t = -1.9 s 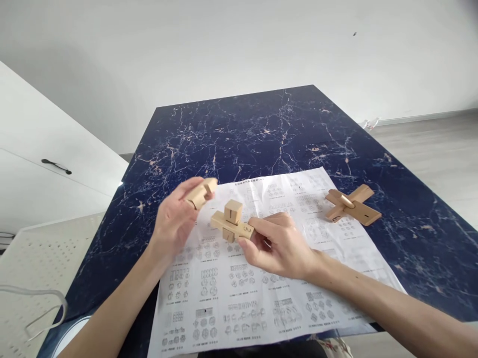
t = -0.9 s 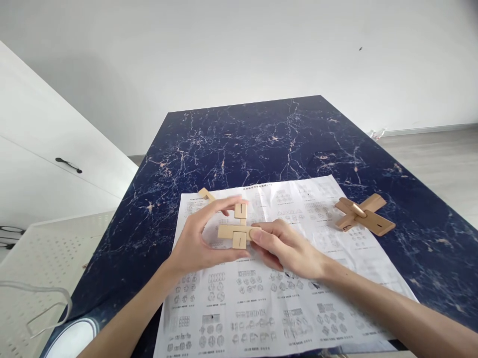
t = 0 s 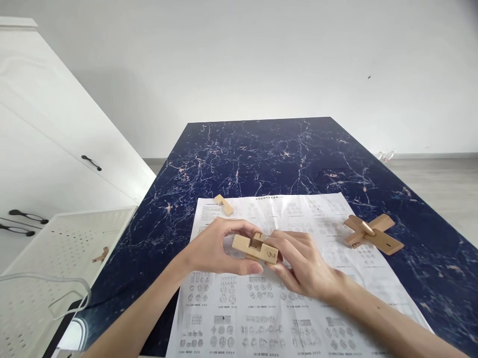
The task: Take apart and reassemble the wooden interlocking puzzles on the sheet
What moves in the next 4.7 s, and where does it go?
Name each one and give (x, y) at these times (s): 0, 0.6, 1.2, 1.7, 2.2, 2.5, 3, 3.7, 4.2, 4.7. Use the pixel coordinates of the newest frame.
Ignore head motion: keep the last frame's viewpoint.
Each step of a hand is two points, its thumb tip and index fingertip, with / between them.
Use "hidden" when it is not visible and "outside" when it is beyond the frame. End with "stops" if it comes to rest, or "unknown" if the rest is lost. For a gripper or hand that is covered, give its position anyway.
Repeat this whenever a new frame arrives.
light notched wooden block, key piece: (223, 205) (223, 205) (223, 205) (229, 210) (218, 211) (212, 211) (204, 212) (202, 211) stops
light notched wooden block marked 1: (255, 245) (226, 204) (210, 209) hidden hidden hidden hidden hidden (193, 214) (193, 214)
light notched wooden block marked 2: (255, 250) (266, 206) (255, 209) (248, 210) (245, 211) (226, 208) (211, 207) (210, 212) (207, 205) (207, 205)
flat brown slotted wooden piece marked 1: (373, 235) (373, 235) (373, 235) (373, 235) (373, 235) (373, 235) (373, 235) (371, 231) (319, 226) (262, 226)
flat brown slotted wooden piece marked 2: (367, 230) (367, 230) (367, 230) (367, 230) (367, 230) (367, 230) (367, 230) (369, 227) (322, 225) (269, 224)
flat brown slotted wooden piece marked 3: (370, 231) (370, 231) (370, 231) (370, 231) (370, 231) (370, 231) (370, 231) (369, 229) (320, 228) (266, 227)
left hand: (264, 275)/(265, 244) (240, 216)/(226, 194) (225, 220)/(209, 200) (250, 229)/(237, 193) (260, 216)/(253, 198) (238, 213)/(232, 198) (219, 213)/(209, 195) (216, 213)/(211, 199) (268, 253)/(263, 210) (274, 257)/(265, 207)
right hand: (272, 265)/(261, 256) (272, 216)/(283, 230) (264, 218)/(269, 221) (269, 218)/(263, 217) (270, 218)/(267, 219) (270, 219)/(266, 220) (276, 226)/(270, 224) (375, 239)/(384, 228) (334, 232)/(324, 226) (278, 222)/(274, 222)

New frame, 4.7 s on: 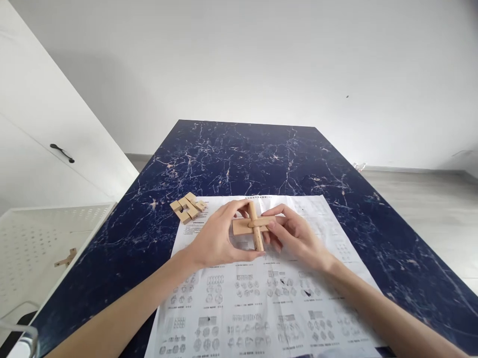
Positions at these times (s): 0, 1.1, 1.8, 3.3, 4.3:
flat brown slotted wooden piece marked 2: (259, 223) (264, 232) (263, 228) (256, 231) (258, 231)
flat brown slotted wooden piece marked 3: (256, 226) (258, 235) (259, 236) (259, 239) (258, 243)
left hand: (263, 256)/(256, 206) (260, 264)/(258, 210) (267, 267)/(257, 211) (267, 265)/(258, 214) (266, 275)/(260, 224)
right hand: (268, 220)/(263, 220) (268, 222)/(266, 226) (268, 226)/(263, 230) (270, 235)/(265, 228) (271, 234)/(270, 233)

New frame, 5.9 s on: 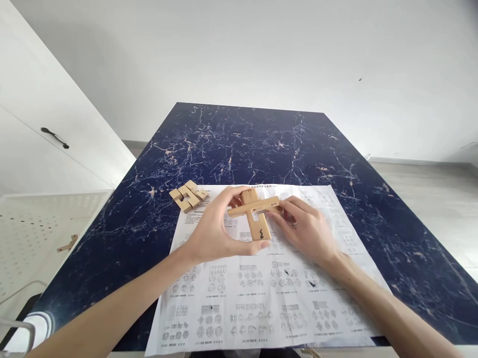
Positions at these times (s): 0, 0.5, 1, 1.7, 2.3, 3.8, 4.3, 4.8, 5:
flat brown slotted wooden piece marked 1: (289, 193) (270, 212) stops
flat brown slotted wooden piece marked 2: (253, 206) (255, 211) (259, 222) (267, 214) (262, 208) (263, 209) (265, 206) (262, 205) (262, 202)
flat brown slotted wooden piece marked 3: (255, 215) (257, 221) (261, 231) (264, 241) (249, 234) (253, 234) stops
left hand: (267, 245)/(255, 195) (269, 249)/(257, 203) (271, 267)/(267, 212) (271, 283)/(273, 211) (263, 214)/(264, 226) (267, 215)/(266, 229) (268, 213)/(266, 227) stops
right hand: (272, 213)/(271, 210) (286, 210)/(278, 201) (275, 221)/(271, 219) (278, 216)/(274, 215) (276, 220)/(273, 219) (275, 218)/(270, 213) (278, 216)/(271, 212) stops

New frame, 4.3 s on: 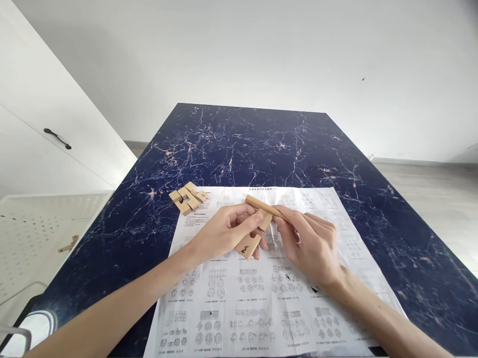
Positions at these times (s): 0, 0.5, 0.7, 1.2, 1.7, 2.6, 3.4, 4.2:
flat brown slotted wooden piece marked 1: (271, 214) (271, 214) (271, 214) (271, 214) (271, 214) (260, 227) hidden (177, 233)
flat brown slotted wooden piece marked 2: (266, 208) (263, 206) (263, 204) (283, 194) (267, 202) (265, 215) hidden (184, 216)
flat brown slotted wooden piece marked 3: (253, 235) (256, 234) (258, 233) (266, 253) (253, 238) (256, 244) (204, 274) (171, 253)
left hand: (270, 216)/(267, 229) (268, 214)/(265, 228) (270, 212)/(266, 226) (277, 235)/(269, 254) (267, 239)/(252, 243) (272, 244)/(268, 213) (216, 262)/(222, 241) (189, 244)/(198, 223)
right hand: (279, 218)/(273, 214) (281, 217)/(271, 210) (280, 216)/(272, 211) (292, 203)/(286, 194) (279, 205)/(275, 207) (273, 211)/(259, 205) (275, 212)/(265, 211) (274, 213)/(265, 212)

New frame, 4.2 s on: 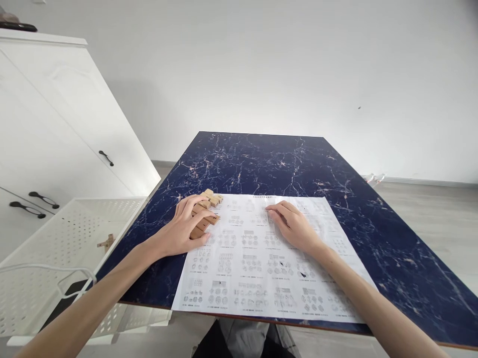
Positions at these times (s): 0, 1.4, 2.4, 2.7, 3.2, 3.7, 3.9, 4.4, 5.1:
light notched wooden block, key piece: (210, 198) (214, 195) (220, 198) (226, 197) (264, 206) stops
light notched wooden block marked 1: hidden hidden hidden hidden hidden (256, 210) (254, 210) (255, 207) (246, 198)
light notched wooden block marked 2: (216, 198) (220, 194) (224, 195) (230, 196) (268, 204) (271, 208) (270, 207) (269, 207) (273, 203)
flat brown slotted wooden piece marked 1: (199, 222) (199, 212) stops
flat brown slotted wooden piece marked 3: (196, 233) (194, 220) stops
left hand: (207, 232)/(214, 217) (208, 184)/(209, 178) (233, 202)/(225, 184) (237, 198)/(231, 187) (276, 214)/(273, 195) (271, 221)/(264, 196) (263, 222)/(257, 197) (259, 219)/(256, 195) (240, 180)/(256, 202)
right hand: (272, 211)/(266, 212) (271, 212)/(265, 211) (271, 212)/(265, 211) (271, 212)/(265, 210) (285, 201)/(275, 201) (279, 207)/(274, 202) (276, 208)/(273, 201) (271, 212)/(271, 205) (278, 206)/(279, 206)

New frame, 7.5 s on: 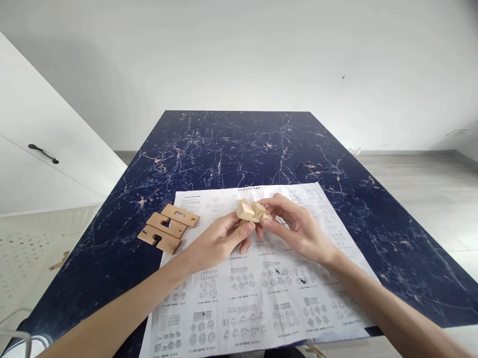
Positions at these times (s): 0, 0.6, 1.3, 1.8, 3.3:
light notched wooden block, key piece: (249, 211) (249, 211) (249, 211) (249, 211) (261, 227)
light notched wooden block marked 1: (249, 214) (247, 214) (255, 226) (227, 197) (250, 223)
light notched wooden block marked 2: (255, 212) (254, 216) (252, 216) (224, 194) (250, 215)
left hand: (259, 222)/(261, 236) (256, 215)/(254, 238) (271, 253)/(261, 208) (243, 206)/(228, 188) (267, 244)/(252, 204)
right hand: (262, 221)/(255, 207) (260, 228)/(255, 218) (264, 219)/(254, 212) (257, 216)/(259, 208) (266, 233)/(244, 217)

